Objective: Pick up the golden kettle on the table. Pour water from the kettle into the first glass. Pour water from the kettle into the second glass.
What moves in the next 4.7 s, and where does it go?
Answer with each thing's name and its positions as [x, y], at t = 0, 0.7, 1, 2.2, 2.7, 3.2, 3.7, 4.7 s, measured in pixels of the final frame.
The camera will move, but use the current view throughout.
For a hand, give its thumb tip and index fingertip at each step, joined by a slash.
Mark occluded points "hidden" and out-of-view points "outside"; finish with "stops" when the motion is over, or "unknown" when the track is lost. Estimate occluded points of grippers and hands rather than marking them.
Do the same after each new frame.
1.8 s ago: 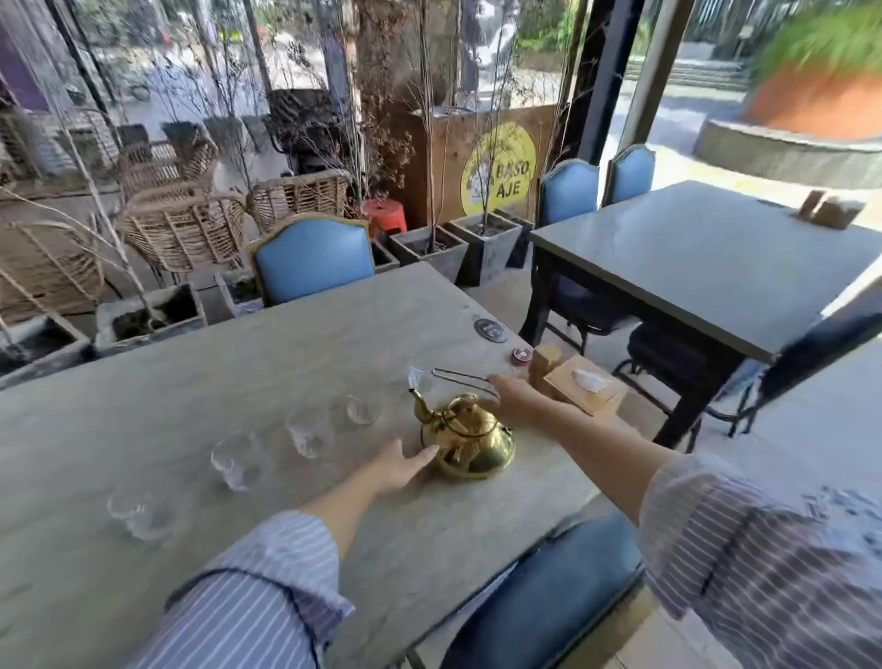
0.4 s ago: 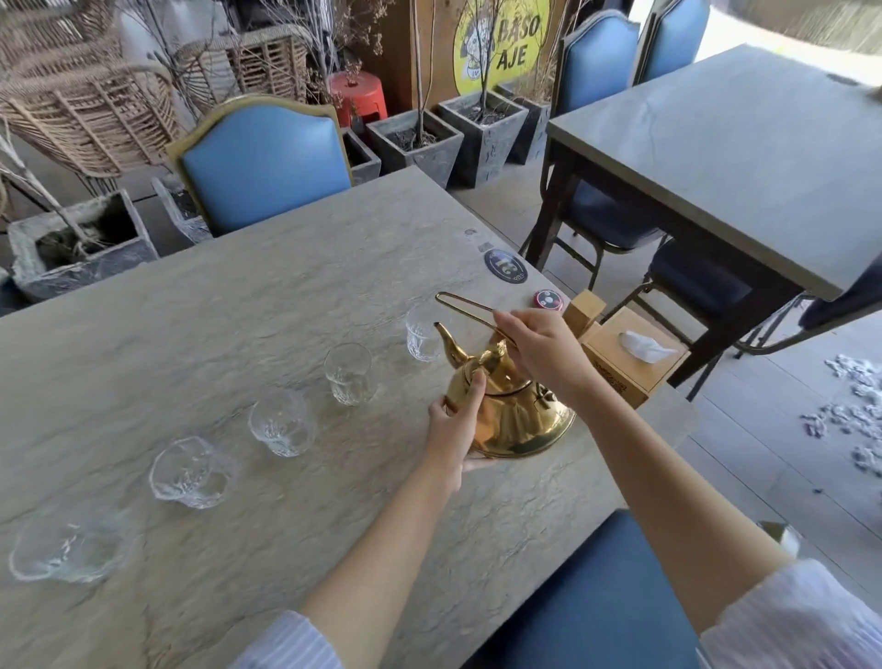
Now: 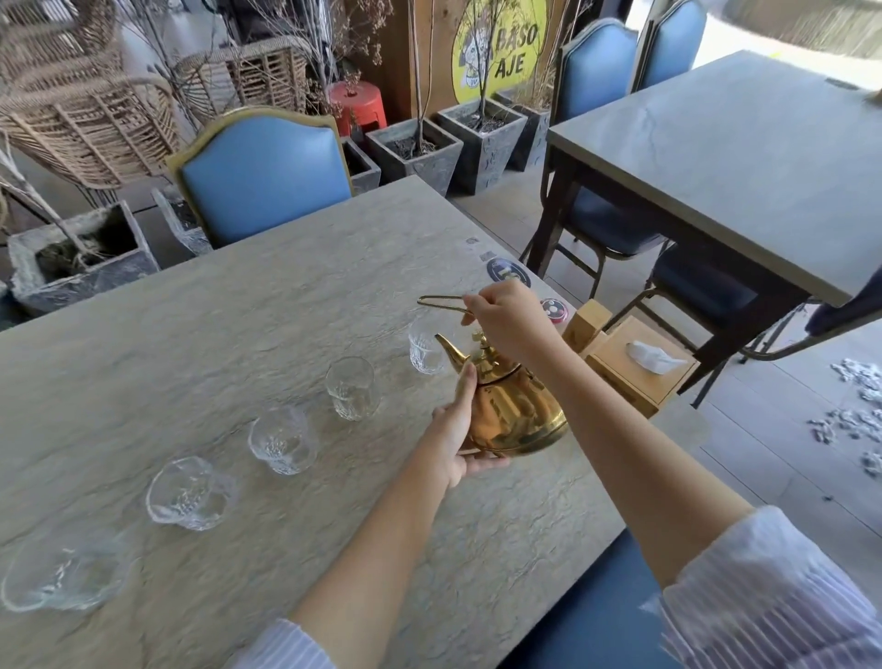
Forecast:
golden kettle: [510, 401] [526, 385] [532, 388] [518, 399] [502, 407] [456, 431] [445, 442] [467, 434]
left hand: [481, 357]/[479, 404] [481, 344]/[510, 392] [486, 343]/[519, 395] [490, 346]/[479, 394] [471, 364]/[453, 400] [411, 388]/[423, 429] [399, 405]/[425, 445] [405, 398]/[462, 444]
right hand: [466, 291]/[463, 324] [463, 272]/[466, 290] [468, 274]/[470, 292] [490, 280]/[488, 319] [471, 292]/[481, 340] [397, 314]/[395, 352] [371, 328]/[378, 356] [381, 303]/[389, 323]

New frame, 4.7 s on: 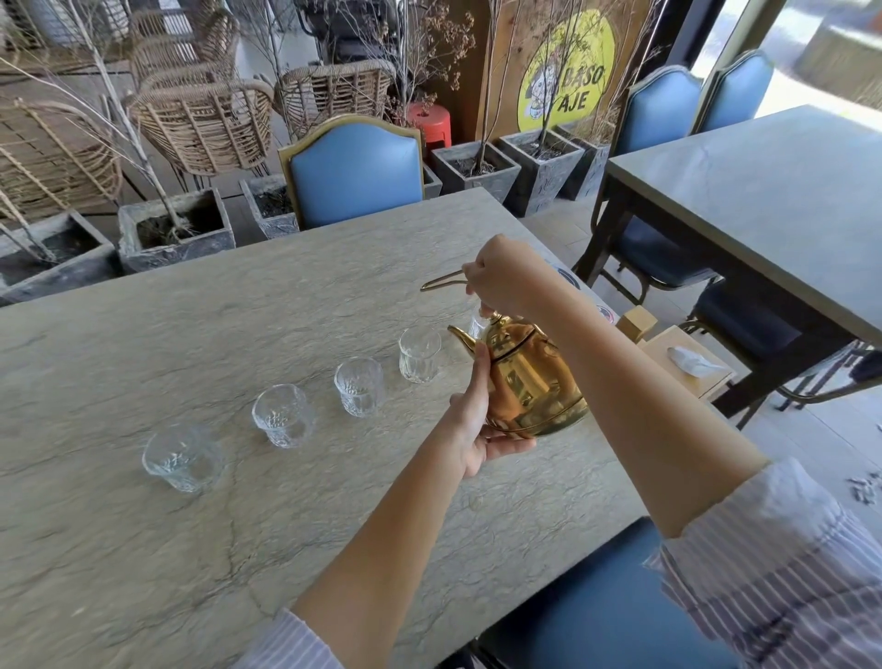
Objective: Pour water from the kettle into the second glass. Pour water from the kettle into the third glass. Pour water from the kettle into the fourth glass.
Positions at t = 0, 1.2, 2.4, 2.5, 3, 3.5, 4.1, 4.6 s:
golden kettle: [531, 381] [494, 395] [451, 418] [450, 418] [451, 419] [456, 418] [448, 429] [425, 427]
left hand: [485, 344]/[521, 397] [467, 363]/[450, 398] [400, 386]/[439, 431] [399, 385]/[440, 433] [395, 387]/[440, 435] [400, 387]/[445, 436] [405, 390]/[416, 434] [390, 401]/[374, 432]
right hand: [476, 266]/[476, 285] [473, 295]/[467, 319] [377, 306]/[385, 328] [376, 308]/[384, 327] [368, 301]/[381, 324] [377, 294]/[387, 319] [390, 313]/[398, 342] [382, 323]/[402, 359]

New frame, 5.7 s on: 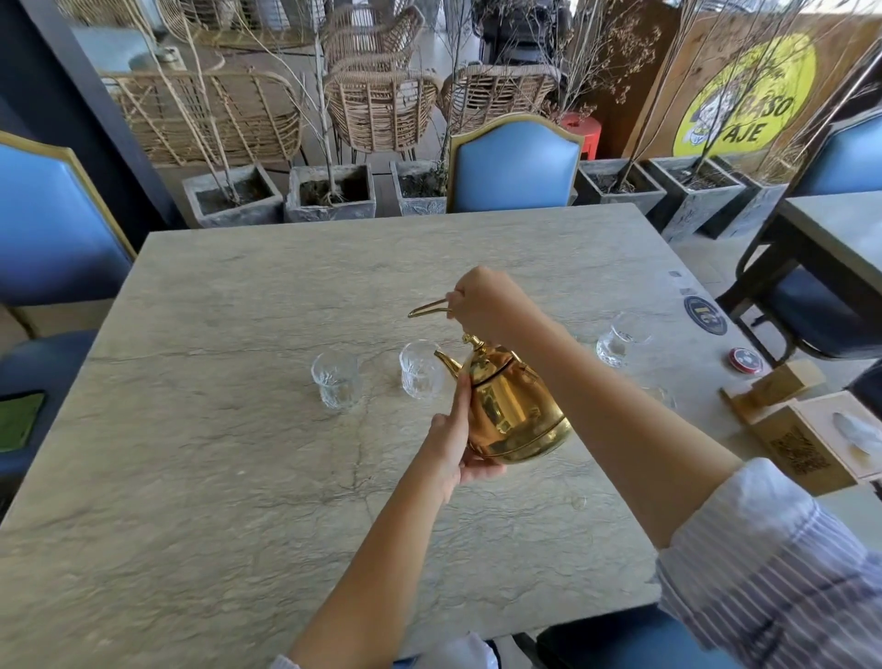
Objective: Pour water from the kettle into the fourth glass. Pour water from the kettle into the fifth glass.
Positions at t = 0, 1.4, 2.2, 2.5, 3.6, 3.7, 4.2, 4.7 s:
golden kettle: [511, 407] [533, 400] [499, 409] [466, 405] [425, 396] [425, 395] [433, 396] [437, 398]
left hand: [468, 367]/[494, 413] [482, 362]/[509, 401] [461, 373]/[447, 412] [422, 370]/[420, 413] [375, 376]/[413, 404] [376, 375]/[415, 404] [380, 374]/[425, 402] [385, 374]/[426, 405]
right hand: [452, 291]/[456, 311] [468, 275]/[468, 291] [465, 295]/[462, 323] [420, 295]/[408, 316] [355, 301]/[358, 313] [353, 300]/[353, 317] [352, 289]/[355, 304] [363, 288]/[370, 304]

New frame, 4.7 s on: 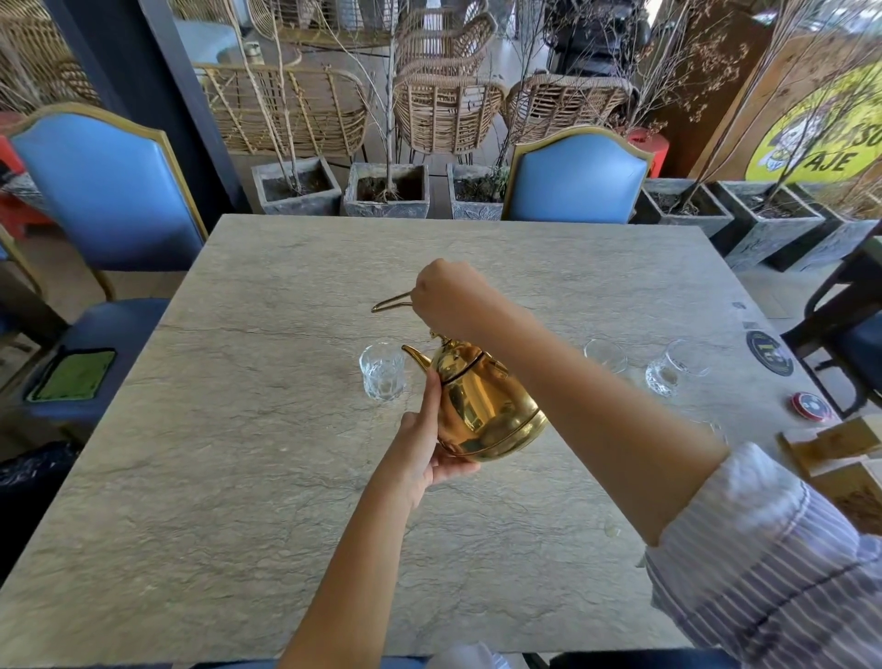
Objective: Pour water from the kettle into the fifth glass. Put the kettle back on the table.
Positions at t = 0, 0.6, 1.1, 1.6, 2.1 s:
golden kettle: [485, 404] [490, 424] [601, 469] [704, 497] [731, 473]
left hand: [437, 374]/[471, 409] [462, 388]/[439, 421] [597, 446]/[524, 442] [704, 471]/[624, 468] [738, 452]/[652, 453]
right hand: [425, 287]/[430, 304] [471, 319]/[454, 339] [634, 374]/[637, 422] [763, 432]/[775, 476] [784, 415]/[802, 456]

